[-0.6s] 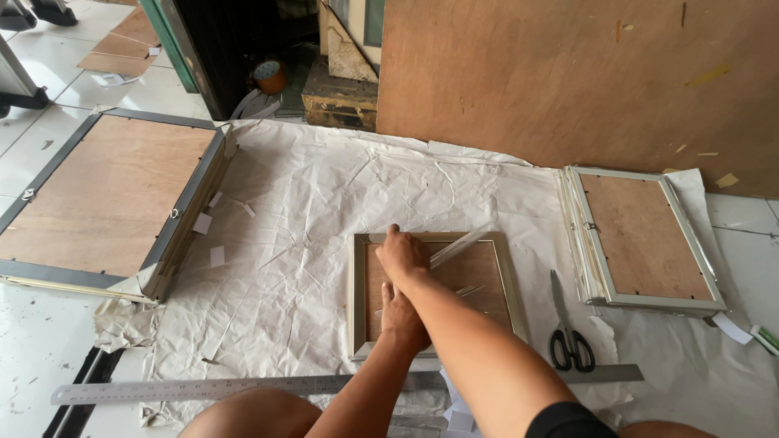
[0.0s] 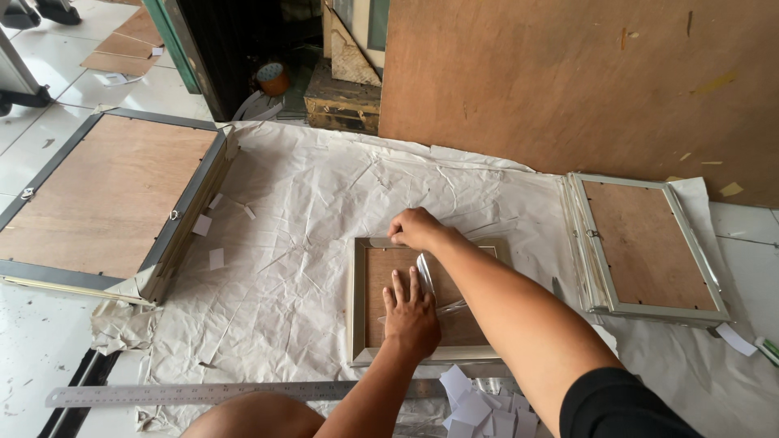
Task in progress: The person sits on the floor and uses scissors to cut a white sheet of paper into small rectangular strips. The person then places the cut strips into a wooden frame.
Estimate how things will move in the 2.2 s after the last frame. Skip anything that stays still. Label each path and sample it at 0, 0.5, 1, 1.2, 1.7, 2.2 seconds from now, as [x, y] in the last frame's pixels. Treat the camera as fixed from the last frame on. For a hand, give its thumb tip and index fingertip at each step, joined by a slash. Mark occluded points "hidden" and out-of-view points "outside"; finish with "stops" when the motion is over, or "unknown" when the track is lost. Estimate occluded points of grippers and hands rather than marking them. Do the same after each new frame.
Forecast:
small silver picture frame with wooden backing: [435, 301] [435, 301] [440, 295] [441, 294] [456, 295] [480, 328]
clear plastic film strips: [427, 282] [429, 282] [434, 276] [434, 275] [366, 242] [320, 261]
left hand: [430, 318]/[427, 302] [432, 320]/[431, 303] [434, 313]/[431, 298] [434, 312]/[431, 296] [359, 238]/[360, 239] [334, 279]/[341, 277]
right hand: [393, 240]/[390, 237] [394, 233]/[390, 238] [390, 232]/[390, 228] [392, 230]/[392, 226] [407, 226]/[399, 219] [414, 295]/[421, 293]

